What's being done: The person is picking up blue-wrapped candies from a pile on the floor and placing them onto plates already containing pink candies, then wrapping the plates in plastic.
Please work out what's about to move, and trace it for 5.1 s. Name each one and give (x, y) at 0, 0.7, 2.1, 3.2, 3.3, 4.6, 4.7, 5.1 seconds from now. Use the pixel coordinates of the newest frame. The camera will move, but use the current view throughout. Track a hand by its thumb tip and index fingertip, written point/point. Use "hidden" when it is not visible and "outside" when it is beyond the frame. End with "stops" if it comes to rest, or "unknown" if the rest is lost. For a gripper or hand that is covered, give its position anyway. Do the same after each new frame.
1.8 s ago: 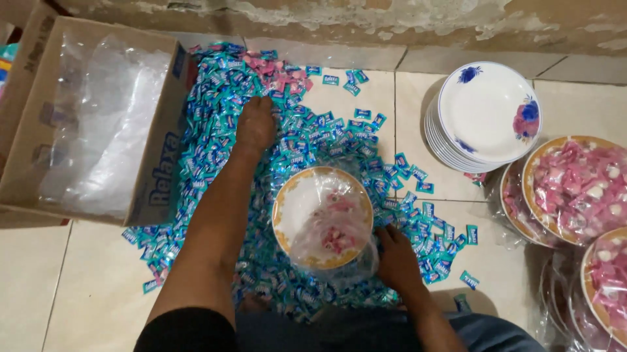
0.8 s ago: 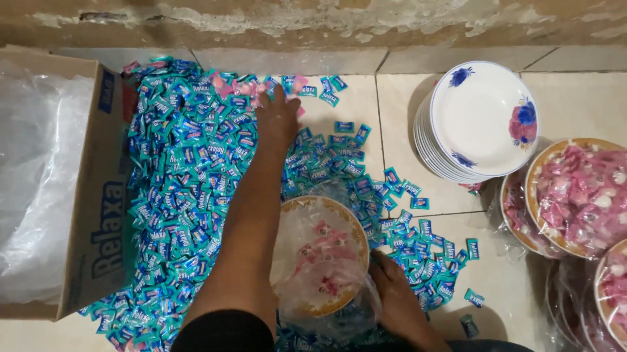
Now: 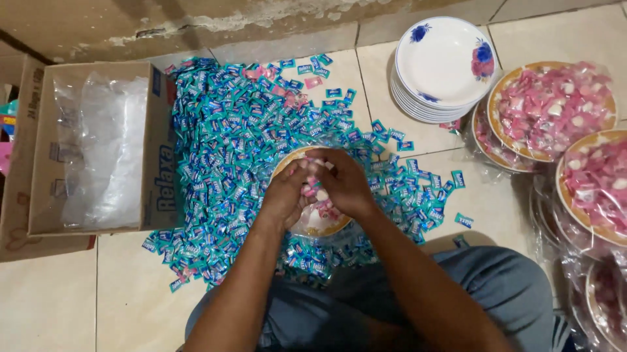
clear plastic bag: (321, 213) (321, 213) (321, 213) (320, 195) (318, 193) (315, 184) stops
handful of pink candies: (312, 181) (327, 223) (320, 228) hidden hidden hidden hidden hidden
left hand: (309, 161)/(316, 165) (332, 225)/(335, 203) (336, 210)/(327, 186) (308, 208)/(308, 198) (307, 203)/(311, 197) (320, 208)/(321, 202) stops
right hand: (313, 163)/(310, 150) (343, 203)/(329, 202) (334, 194)/(306, 203) (336, 171)/(333, 174) (318, 129)/(319, 133) (294, 97)/(291, 90) (300, 95)/(302, 92) (287, 83)/(282, 81)

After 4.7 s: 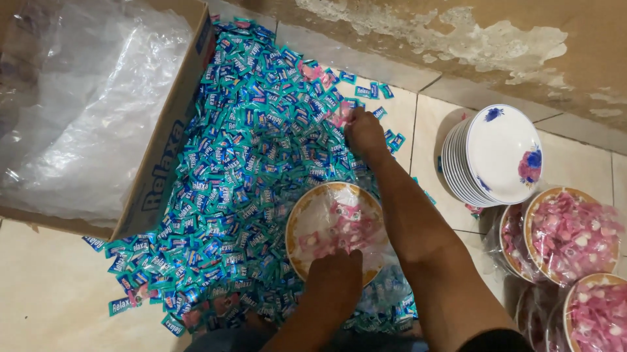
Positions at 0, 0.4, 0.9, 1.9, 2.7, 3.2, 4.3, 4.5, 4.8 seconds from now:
clear plastic bag: (355, 244) (353, 241) (352, 242) (351, 250) (351, 248) (365, 265) (353, 252) stops
handful of pink candies: (342, 116) (340, 112) (330, 109) (364, 279) hidden hidden hidden hidden hidden
handful of pink candies: (315, 72) (315, 72) (315, 72) (315, 72) (326, 94) (396, 129) (340, 107) (292, 65) (333, 103)
left hand: (353, 274)/(353, 265) (354, 276)/(354, 267) (351, 281)/(355, 267) (346, 269)/(346, 258) (358, 277)/(359, 272) (350, 288)/(354, 270) (358, 285)/(357, 273) (359, 279)/(360, 274) (360, 277)/(359, 270)
right hand: (351, 123)/(351, 120) (347, 108)/(339, 101) (335, 120)/(325, 95) (369, 283)/(359, 288) (327, 105)/(319, 94) (398, 134)/(390, 130) (337, 116)/(339, 104) (302, 80)/(294, 50) (313, 100)/(311, 97)

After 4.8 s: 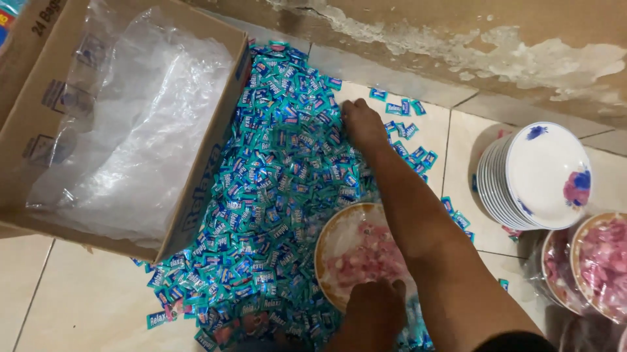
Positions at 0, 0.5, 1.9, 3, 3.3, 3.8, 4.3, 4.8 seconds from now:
clear plastic bag: (380, 269) (399, 291) (402, 288) (393, 285) stops
handful of pink candies: (369, 121) (455, 202) hidden hidden hidden hidden hidden hidden
small bunch of pink candies: hidden hidden hidden (411, 328) (401, 344) hidden hidden hidden
small bunch of pink candies: hidden hidden hidden hidden hidden (233, 309) (239, 280) (240, 286)
left hand: (395, 298)/(393, 290) (384, 286)/(381, 281) (380, 273)/(375, 275) (199, 308)/(202, 295) (195, 312)/(196, 296) (263, 335)/(267, 311) (231, 279)/(247, 264) (245, 290)/(238, 284)
right hand: (347, 116)/(345, 113) (461, 197)/(464, 204) (485, 247)/(494, 235) (407, 335)/(404, 325) (399, 348)/(391, 336) outside outside outside

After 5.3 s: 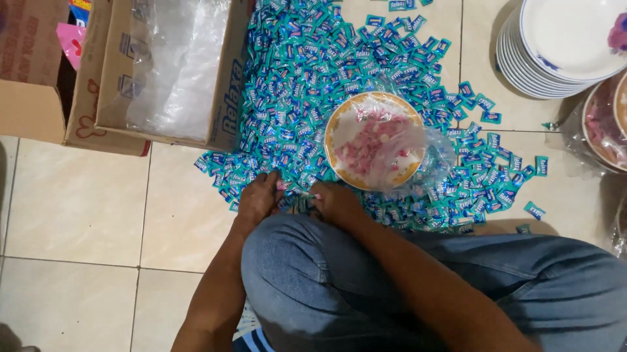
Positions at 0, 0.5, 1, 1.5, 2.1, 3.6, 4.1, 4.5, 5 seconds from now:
small bunch of pink candies: (315, 197) (371, 208) (368, 210) (396, 205) (423, 176) hidden hidden hidden hidden
small bunch of pink candies: (280, 185) (247, 166) (263, 174) (372, 216) (364, 187) hidden hidden hidden hidden
few pink candies: hidden hidden hidden hidden hidden (255, 165) (268, 140) (279, 120) (294, 90)
left hand: (281, 195)/(278, 176) (250, 168)/(248, 162) (263, 178)/(260, 175) (382, 206)/(382, 192) (358, 187)/(362, 173) (252, 158)/(254, 158) (267, 44)/(274, 23) outside (287, 76)/(299, 78)
right hand: (311, 201)/(312, 193) (386, 192)/(367, 193) (399, 186)/(361, 189) (402, 203)/(398, 187) (439, 168)/(428, 166) (404, 217)/(397, 211) (396, 233)/(389, 228) unknown

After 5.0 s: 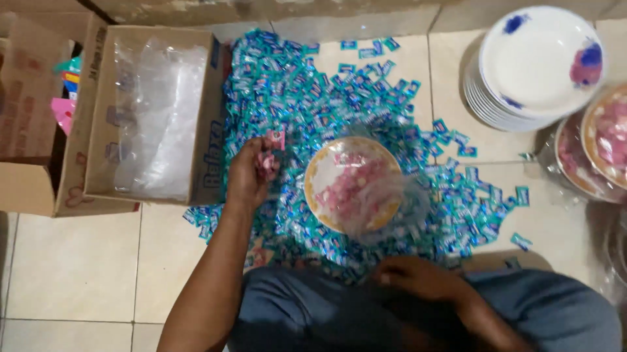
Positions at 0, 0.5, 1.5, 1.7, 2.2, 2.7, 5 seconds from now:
orange-rimmed plate: (354, 185) (354, 185) (354, 185) (350, 189) (352, 190) (376, 198) outside
clear plastic bag: (381, 202) (381, 202) (381, 195) (375, 200) (377, 192) (401, 199) outside
few pink candies: (271, 153) (426, 262) hidden hidden hidden hidden hidden
left hand: (263, 141)/(275, 141) (436, 301)/(445, 266) (356, 206)/(357, 195) (340, 191)/(341, 186) (353, 197)/(349, 187) (379, 198)/(388, 195) (332, 164)/(336, 181)
right hand: (382, 275)/(379, 281) (428, 237)/(416, 244) (400, 249)/(394, 254) (381, 258)/(377, 248) (402, 190)/(421, 174) (451, 234)/(460, 202) outside

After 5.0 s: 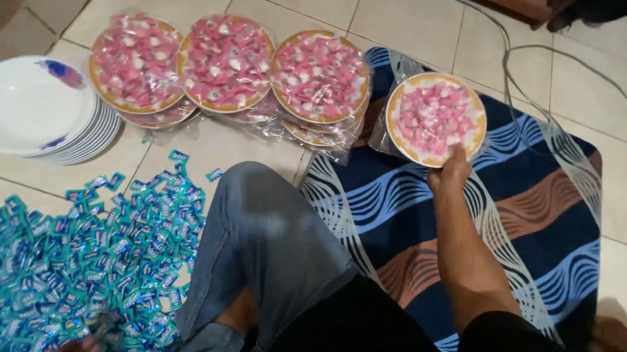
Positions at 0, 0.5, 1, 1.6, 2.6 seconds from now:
orange-rimmed plate: (436, 119) (396, 142) (398, 149) hidden hidden
clear plastic bag: (426, 117) (389, 141) (393, 149) hidden hidden
white plate with blue flowers: (39, 105) (39, 105) (39, 105) (38, 107) (73, 284)
right hand: (457, 140)/(455, 139) (420, 158)/(414, 165) (370, 71)/(364, 77) (91, 139)/(84, 136) (126, 272)/(108, 283)

